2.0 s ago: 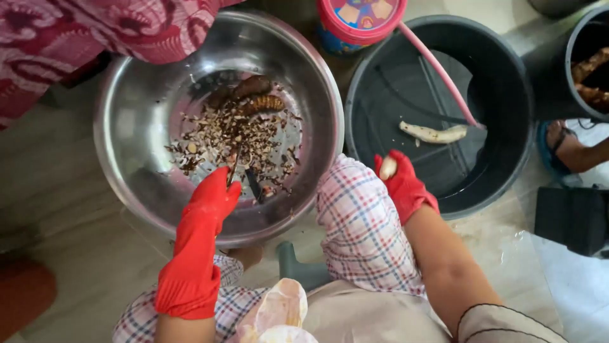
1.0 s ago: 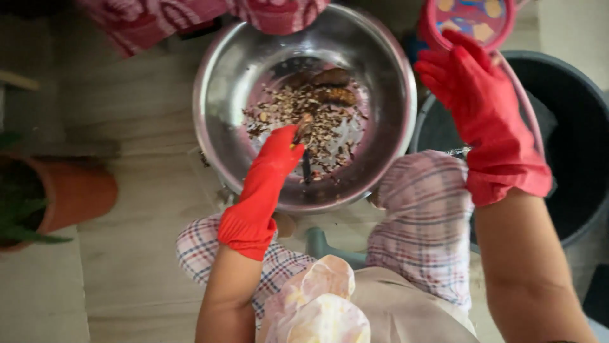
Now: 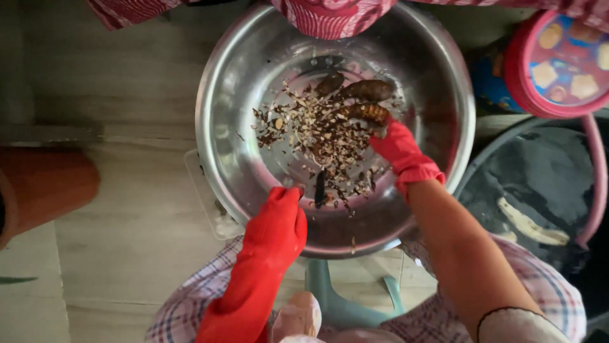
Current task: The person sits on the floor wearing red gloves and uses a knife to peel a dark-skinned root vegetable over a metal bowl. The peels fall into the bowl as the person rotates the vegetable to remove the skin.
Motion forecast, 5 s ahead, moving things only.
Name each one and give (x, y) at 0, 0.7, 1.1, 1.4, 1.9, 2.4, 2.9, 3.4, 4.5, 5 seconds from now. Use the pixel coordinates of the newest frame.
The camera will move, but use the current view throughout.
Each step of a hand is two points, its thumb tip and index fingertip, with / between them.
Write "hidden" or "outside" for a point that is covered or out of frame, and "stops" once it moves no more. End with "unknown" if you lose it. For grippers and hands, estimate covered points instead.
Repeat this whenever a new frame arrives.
long curved brown taro root: (364, 112) (350, 136) (355, 149) (368, 160) (401, 138) (398, 134) (393, 136) (402, 158) (414, 122) (418, 135)
yellow-handled knife: hidden hidden (300, 164) (269, 168) (309, 211) (311, 173) (309, 166) (307, 156) (388, 174) (401, 178)
left hand: (299, 213)/(301, 197) (290, 206)/(295, 174) (288, 192)/(282, 142) (276, 177)/(247, 133) (358, 253)/(295, 162) (341, 196)/(281, 123) (328, 186)/(284, 121) (316, 174)/(298, 122) (413, 210)/(384, 139) (423, 209)/(402, 149)
right hand: (367, 142)/(383, 123) (346, 160)/(347, 155) (359, 167)/(364, 170) (383, 188)/(364, 183) (457, 148)/(424, 152) (450, 136)/(431, 154) (440, 146)/(415, 152) (409, 173)/(397, 160) (366, 196)/(406, 126) (388, 198)/(403, 130)

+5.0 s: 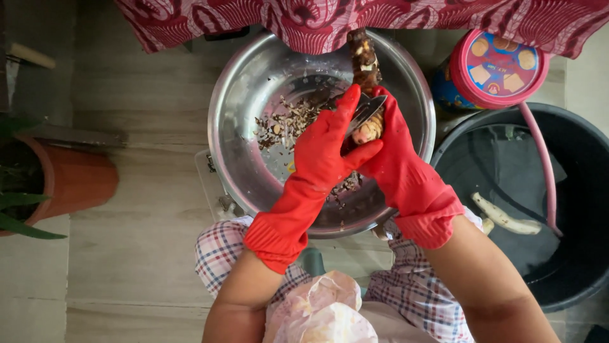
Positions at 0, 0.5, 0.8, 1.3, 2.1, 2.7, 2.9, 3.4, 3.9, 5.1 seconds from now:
long curved brown taro root: (366, 81) (368, 85) (374, 86) (384, 70) (356, 116) (353, 116) (350, 113) (363, 104) (364, 104) (355, 124)
yellow-handled knife: (360, 117) (373, 128) (374, 128) (322, 101) (321, 104) (326, 113) (334, 115) (316, 131) (346, 124) (331, 115)
left hand: (380, 146)/(356, 90) (377, 145)/(372, 104) (371, 144)/(371, 104) (322, 114)/(309, 85) (342, 118)/(318, 99) (345, 124)/(323, 131) (341, 118)/(329, 130) (312, 107)/(312, 113) (370, 139)/(346, 108) (352, 129)/(322, 110)
right hand: (350, 129)/(361, 88) (382, 99)/(358, 95) (383, 93)/(353, 97) (398, 77)/(361, 86) (372, 105)/(339, 122) (367, 110)/(348, 127) (364, 110)/(345, 123) (370, 97)/(346, 124) (368, 96)/(336, 126) (354, 93)/(341, 119)

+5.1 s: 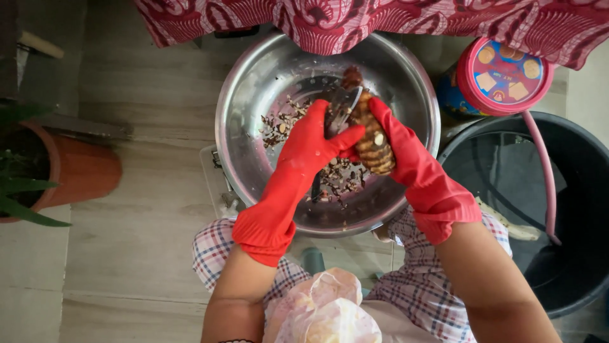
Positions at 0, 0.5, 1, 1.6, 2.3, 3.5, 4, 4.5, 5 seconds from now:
yellow-handled knife: (343, 112) (351, 122) (325, 101) (342, 112) (332, 109) (314, 89) (315, 98) (338, 107) (345, 109)
left hand: (363, 127)/(333, 108) (364, 133)/(342, 136) (355, 115)/(318, 96) (344, 116)/(326, 115) (352, 120)/(325, 111) (305, 93)/(300, 99) (331, 105)/(307, 106) (352, 116)/(330, 117) (350, 114)/(338, 131)
right hand: (368, 91)/(352, 116) (374, 101)/(353, 123) (375, 107)/(350, 128) (359, 114)/(366, 140) (347, 150)/(352, 116) (384, 124)/(357, 142) (374, 125)/(352, 123) (364, 120)/(349, 138) (366, 118)/(352, 138)

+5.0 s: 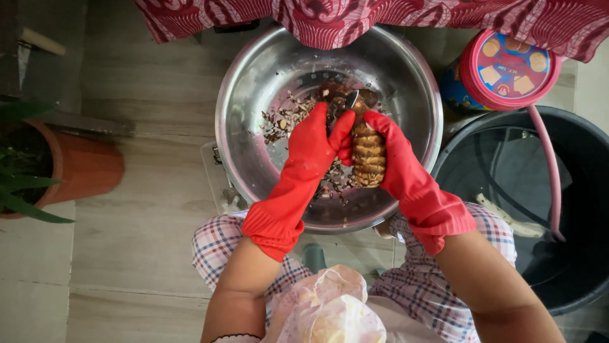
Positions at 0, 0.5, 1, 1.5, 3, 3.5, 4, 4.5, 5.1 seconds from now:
long curved brown taro root: (364, 129) (369, 110) (368, 107) (368, 109) (358, 136) (359, 121) (371, 139) (384, 136) (371, 150)
yellow-handled knife: (344, 108) (355, 126) (364, 132) (364, 139) (335, 102) (302, 105) (318, 101) (316, 102) (310, 97)
left hand: (349, 113)/(337, 129) (370, 138)/(346, 129) (380, 148)/(351, 131) (380, 147)/(360, 129) (349, 115)/(324, 114) (300, 87)/(310, 101) (337, 123)/(311, 101) (329, 118)/(315, 102) (332, 114)/(308, 95)
right hand: (365, 116)/(351, 136) (386, 93)/(375, 111) (387, 99)/(375, 111) (393, 97)/(378, 106) (371, 111)/(342, 137) (376, 107)/(338, 134) (372, 106)/(366, 160) (379, 113)/(387, 171) (374, 126)/(375, 174)

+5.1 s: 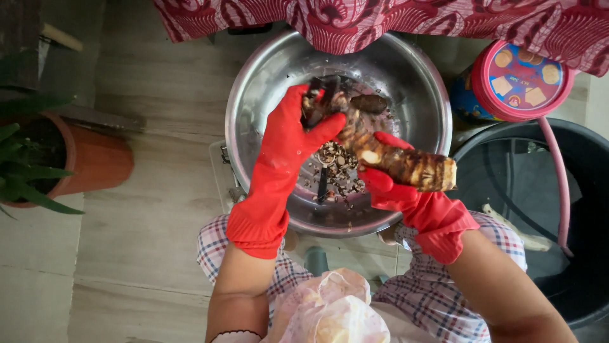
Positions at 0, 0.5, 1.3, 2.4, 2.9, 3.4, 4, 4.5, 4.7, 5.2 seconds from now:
long curved brown taro root: (381, 154) (383, 153) (387, 118) (388, 124) (444, 99) (427, 103) (418, 109) (394, 120) (393, 124) (393, 132)
yellow-handled knife: (322, 100) (330, 110) (370, 118) (373, 134) (338, 202) (345, 183) stops
black-handled peeler: (323, 181) (323, 181) (323, 181) (323, 181) (323, 181) (326, 167) (321, 158) (381, 155) (367, 114) (362, 122)
left hand: (343, 117)/(319, 98) (344, 121)/(327, 110) (367, 120)/(360, 123) (385, 139)/(376, 135) (345, 178)/(344, 176) (337, 192)/(332, 183) (326, 172)/(315, 158) (369, 164)/(368, 140) (358, 128)/(354, 108) (353, 131)/(347, 112)
right hand: (384, 130)/(383, 178) (384, 132)/(384, 174) (403, 99)/(376, 115) (401, 96)/(386, 94) (457, 89)/(418, 94) (435, 101)/(409, 105) (433, 101)/(414, 115) (396, 122)/(396, 104) (402, 130)/(403, 114) (398, 140)/(408, 116)

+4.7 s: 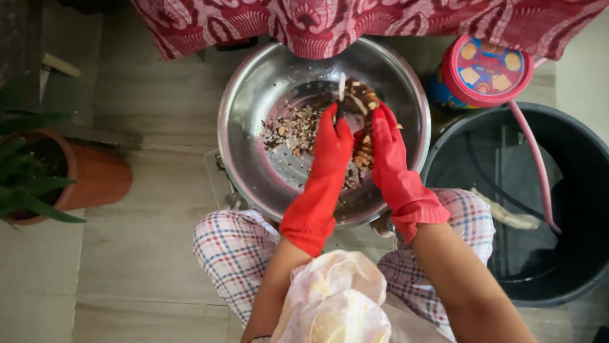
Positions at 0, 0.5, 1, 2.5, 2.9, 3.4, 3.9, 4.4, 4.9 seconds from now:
long curved brown taro root: (366, 112) (366, 118) (365, 117) (360, 132) (356, 134) (365, 130) (358, 135) (356, 137) (360, 144)
black-handled peeler: (340, 102) (334, 110) (344, 116) (333, 119) (329, 115) (334, 112) (342, 133) (325, 109) (340, 124)
left hand: (338, 121)/(332, 104) (334, 125)/(327, 109) (339, 136)/(334, 120) (329, 143)/(325, 126) (330, 137)/(326, 118) (332, 137)/(328, 116) (337, 148)/(334, 129) (326, 132)/(320, 114) (334, 147)/(330, 127)
right hand: (374, 116)/(375, 103) (371, 124)/(378, 103) (373, 118)/(378, 107) (372, 124)/(361, 138) (373, 126)/(357, 140) (375, 125)/(359, 142) (373, 124)/(355, 141) (365, 130)/(355, 135) (355, 135)/(363, 117)

